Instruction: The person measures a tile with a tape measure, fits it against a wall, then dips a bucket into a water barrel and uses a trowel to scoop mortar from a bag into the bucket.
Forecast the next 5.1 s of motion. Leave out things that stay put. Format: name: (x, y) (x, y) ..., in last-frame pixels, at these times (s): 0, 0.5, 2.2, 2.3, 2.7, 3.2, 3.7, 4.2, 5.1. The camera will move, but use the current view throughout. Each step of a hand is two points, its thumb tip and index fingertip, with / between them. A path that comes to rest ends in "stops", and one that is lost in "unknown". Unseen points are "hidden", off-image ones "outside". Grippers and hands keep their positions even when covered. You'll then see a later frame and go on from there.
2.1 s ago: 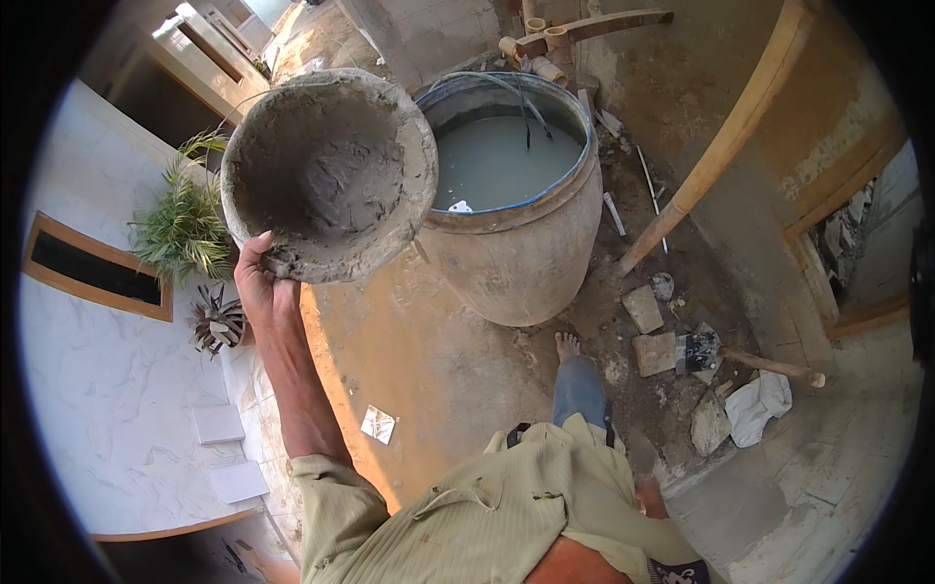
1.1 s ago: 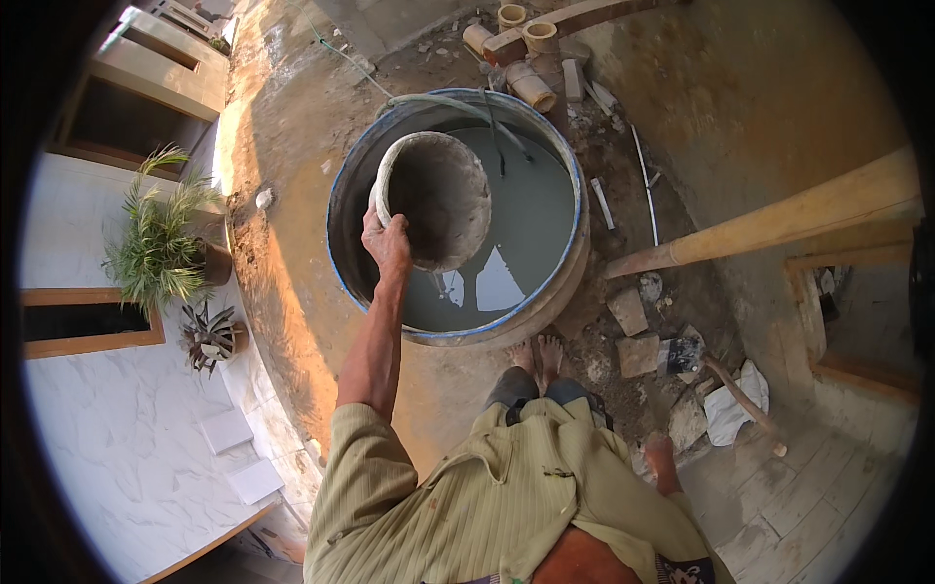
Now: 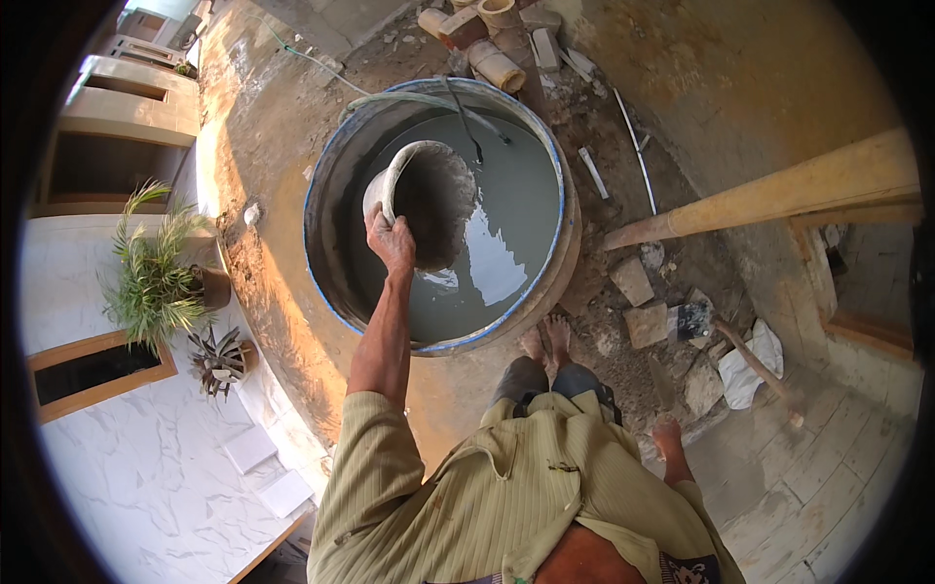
cement-crusted bucket: (421, 204) (425, 204) (439, 209) (440, 210) (442, 209) (442, 208) (418, 215) (395, 263) outside
pointed mason's trowel: hidden hidden hidden hidden hidden hidden hidden (676, 315) (623, 329)
left hand: (399, 221)/(391, 210) (403, 219)/(397, 209) (408, 225)/(404, 214) (408, 225)/(404, 214) (403, 229)/(399, 220) (398, 246)/(390, 241) (373, 272)/(367, 263) (353, 348)/(344, 340) outside
right hand: (652, 429)/(655, 426) (646, 430)/(651, 426) (646, 429)/(647, 423) (646, 428)/(647, 422) (648, 420)/(650, 418) (659, 410)/(666, 403) (661, 401)/(663, 398) (689, 341)/(691, 347) (642, 330)/(647, 331)

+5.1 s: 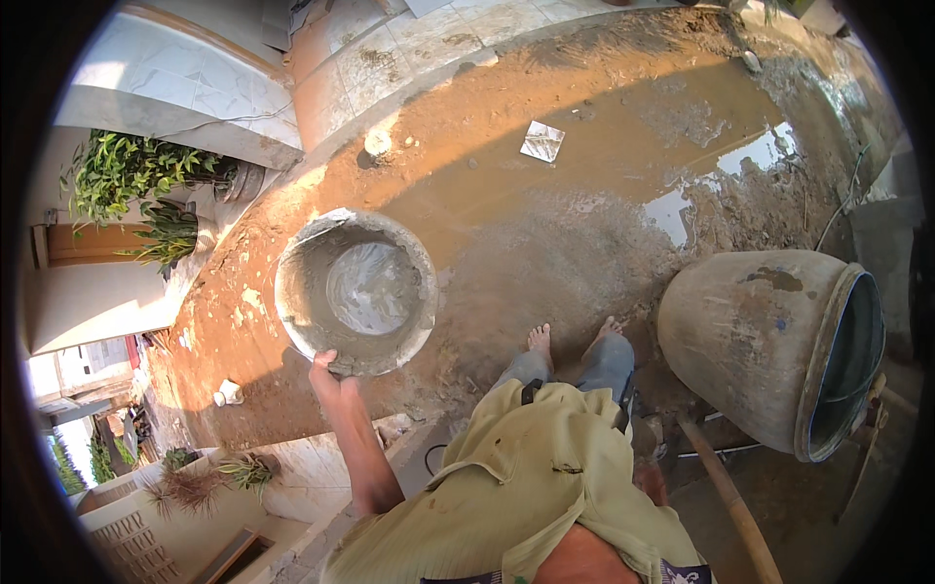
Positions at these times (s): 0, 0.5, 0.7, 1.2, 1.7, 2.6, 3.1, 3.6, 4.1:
cement-crusted bucket: (356, 292) (303, 318) (293, 286) (278, 160) (263, 63) (260, 8) outside outside outside
pointed mason's trowel: (644, 444) (646, 310) (625, 256) (549, 90) (467, 55) outside outside outside outside
left hand: (335, 355)/(330, 336) (304, 363)/(297, 355) (289, 327)/(286, 325) (266, 184)/(265, 184) (250, 78)/(251, 79) (246, 16)/(251, 17) outside outside outside
right hand: (640, 463)/(636, 468) (648, 343)/(651, 339) (637, 296)/(639, 294) (550, 119)/(555, 122) (469, 69)/(470, 71) outside outside outside outside

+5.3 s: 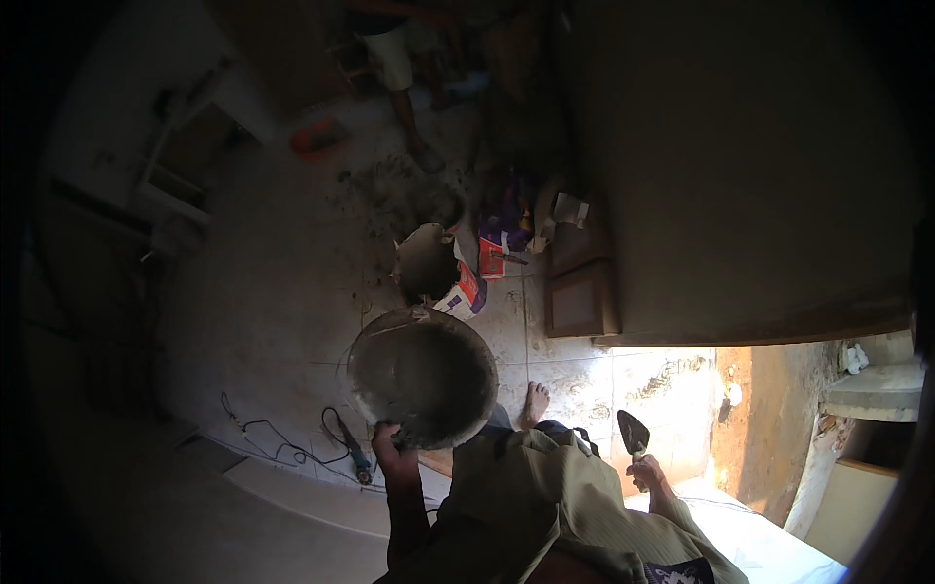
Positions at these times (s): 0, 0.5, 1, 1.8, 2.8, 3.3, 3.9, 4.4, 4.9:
cement-crusted bucket: (422, 378) (367, 373) (301, 361) (268, 325) (233, 231) (235, 207) (380, 247) (572, 411) (713, 446)
pointed mason's trowel: (634, 437) (583, 419) (524, 385) (486, 367) (324, 287) (377, 343) (428, 446) (441, 492) (576, 517)
left hand: (410, 432)/(402, 424) (342, 415)/(344, 405) (293, 400)/(289, 396) (249, 362)/(254, 353) (217, 258)/(219, 251) (217, 235)/(215, 228) (329, 233)/(345, 227) (550, 367)/(562, 364) (703, 423)/(705, 415)
right hand: (630, 471)/(634, 472) (585, 456)/(590, 459) (531, 423)/(537, 424) (489, 398)/(493, 396) (311, 305)/(317, 306) (352, 362)/(355, 366) (382, 447)/(388, 449) (414, 480)/(413, 487) (534, 522)/(529, 525)

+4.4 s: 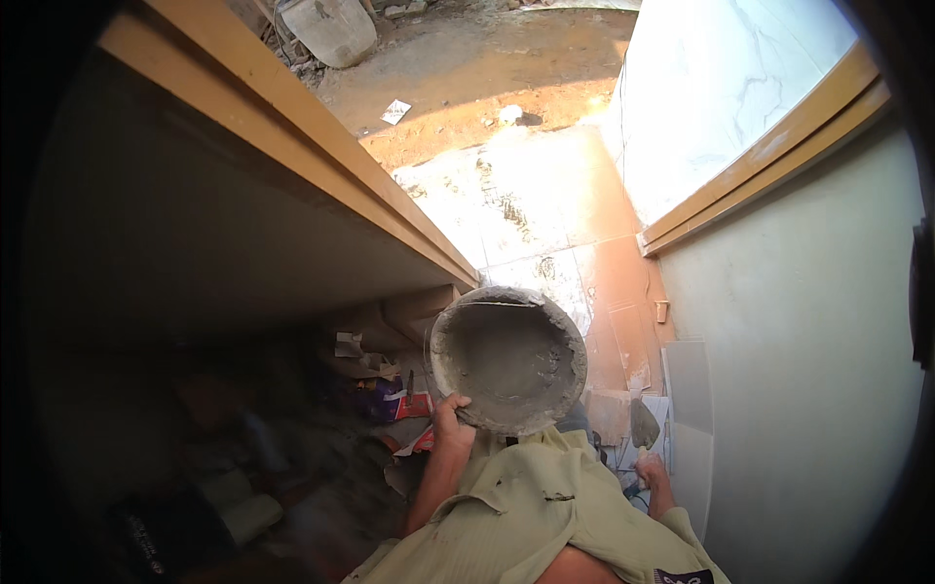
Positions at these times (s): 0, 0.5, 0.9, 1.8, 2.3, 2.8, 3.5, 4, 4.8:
cement-crusted bucket: (507, 359) (529, 166) (443, 118) (281, 177) (227, 171) (211, 162) (188, 132) (166, 147) (133, 173)
pointed mason's trowel: (643, 429) (651, 280) (639, 170) (393, 62) (340, 102) (275, 81) (237, 76) (220, 74) (180, 129)
left hand: (459, 399)/(458, 381) (498, 197)/(491, 195) (431, 146)/(427, 147) (284, 187)/(282, 193) (224, 180)/(225, 185) (206, 169)/(208, 174) (186, 135)/(186, 139) (165, 146)/(165, 150) (129, 175)/(130, 178)
right hand: (632, 461)/(642, 458) (663, 327)/(668, 329) (648, 203)/(655, 206) (410, 68)/(413, 67) (345, 102)/(349, 102) (277, 83)/(281, 82) (277, 70)/(280, 69) (224, 72)/(226, 71) (179, 126)/(183, 125)

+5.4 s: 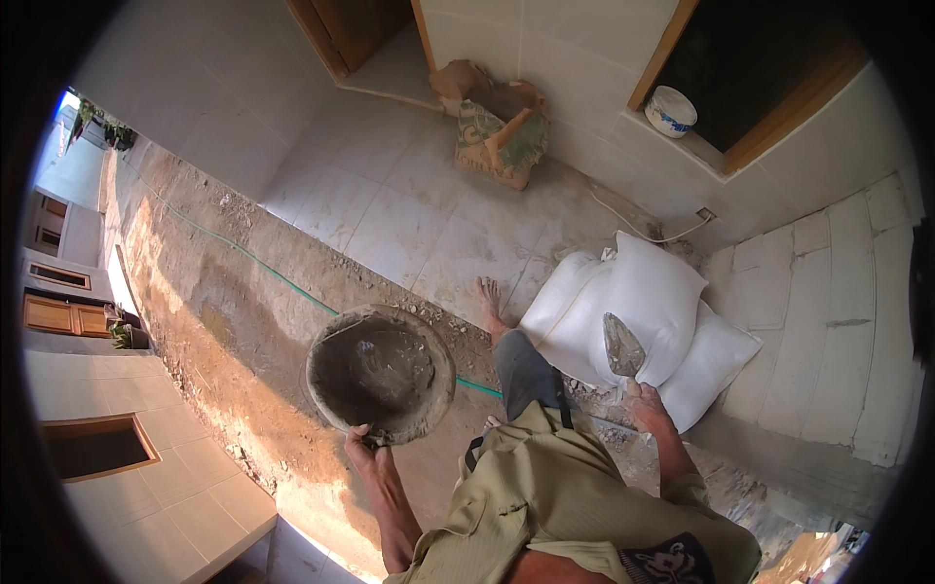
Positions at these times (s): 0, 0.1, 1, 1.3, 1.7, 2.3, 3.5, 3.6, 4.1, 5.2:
cement-crusted bucket: (380, 375) (377, 352) (385, 159) (396, 157) (408, 166) (419, 167) (431, 169) (433, 170) (439, 169) (449, 163)
pointed mason's trowel: (624, 350) (622, 329) (529, 107) (519, 126) (509, 124) (505, 126) hidden hidden hidden (499, 109)
left hand: (368, 431)/(360, 416) (363, 409)/(356, 394) (356, 172)/(361, 171) (371, 163)/(374, 166) (387, 169)/(389, 173) (399, 171)/(401, 174) (411, 173)/(408, 177) (414, 175)/(412, 178) (420, 175)/(417, 178) (430, 177)/(428, 178)
right hand: (626, 401)/(632, 394) (625, 378)/(632, 372) (550, 126)/(554, 115) (533, 134)/(535, 132) (517, 127)/(521, 131) (510, 131)/(516, 135) (513, 143)/(511, 143) (512, 138)/(509, 138) (510, 134)/(509, 134) (524, 109)/(518, 102)

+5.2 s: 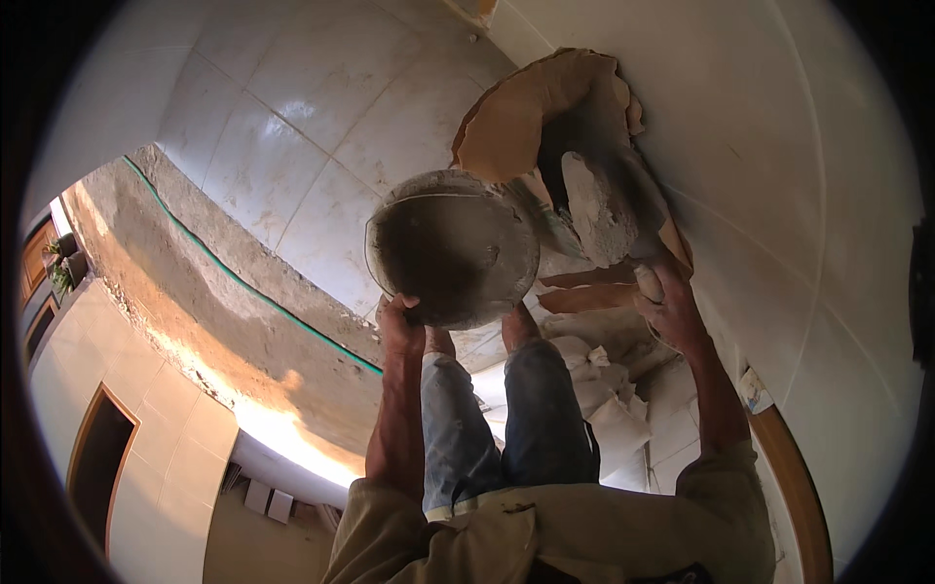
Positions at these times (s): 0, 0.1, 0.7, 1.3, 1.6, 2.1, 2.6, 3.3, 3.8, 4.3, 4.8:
cement-crusted bucket: (453, 250) (452, 251) (447, 252) (440, 251) (435, 249) (433, 248) (437, 244) (438, 255) (433, 252) (425, 242) (421, 239)
pointed mason's trowel: (603, 216) (599, 215) (527, 260) (577, 241) (601, 187) (617, 209) (627, 248) (478, 253) (436, 222) (436, 239) (387, 221)
left hand: (411, 301)/(408, 279) (412, 301)/(406, 281) (421, 300)/(413, 282) (405, 300)/(397, 283) (400, 300)/(389, 282) (401, 299)/(392, 280) (407, 294)/(398, 280) (420, 295)/(418, 277) (416, 293)/(411, 282) (408, 283)/(403, 270) (406, 285)/(398, 275)
right hand: (641, 287)/(646, 253) (640, 295)/(644, 259) (594, 330)/(589, 293) (615, 331)/(617, 291) (621, 264)/(631, 240) (633, 271)/(645, 249) (648, 334)/(666, 316) (524, 270)/(518, 259) (476, 261)/(467, 241) (477, 256)/(467, 238) (426, 253)/(413, 235)

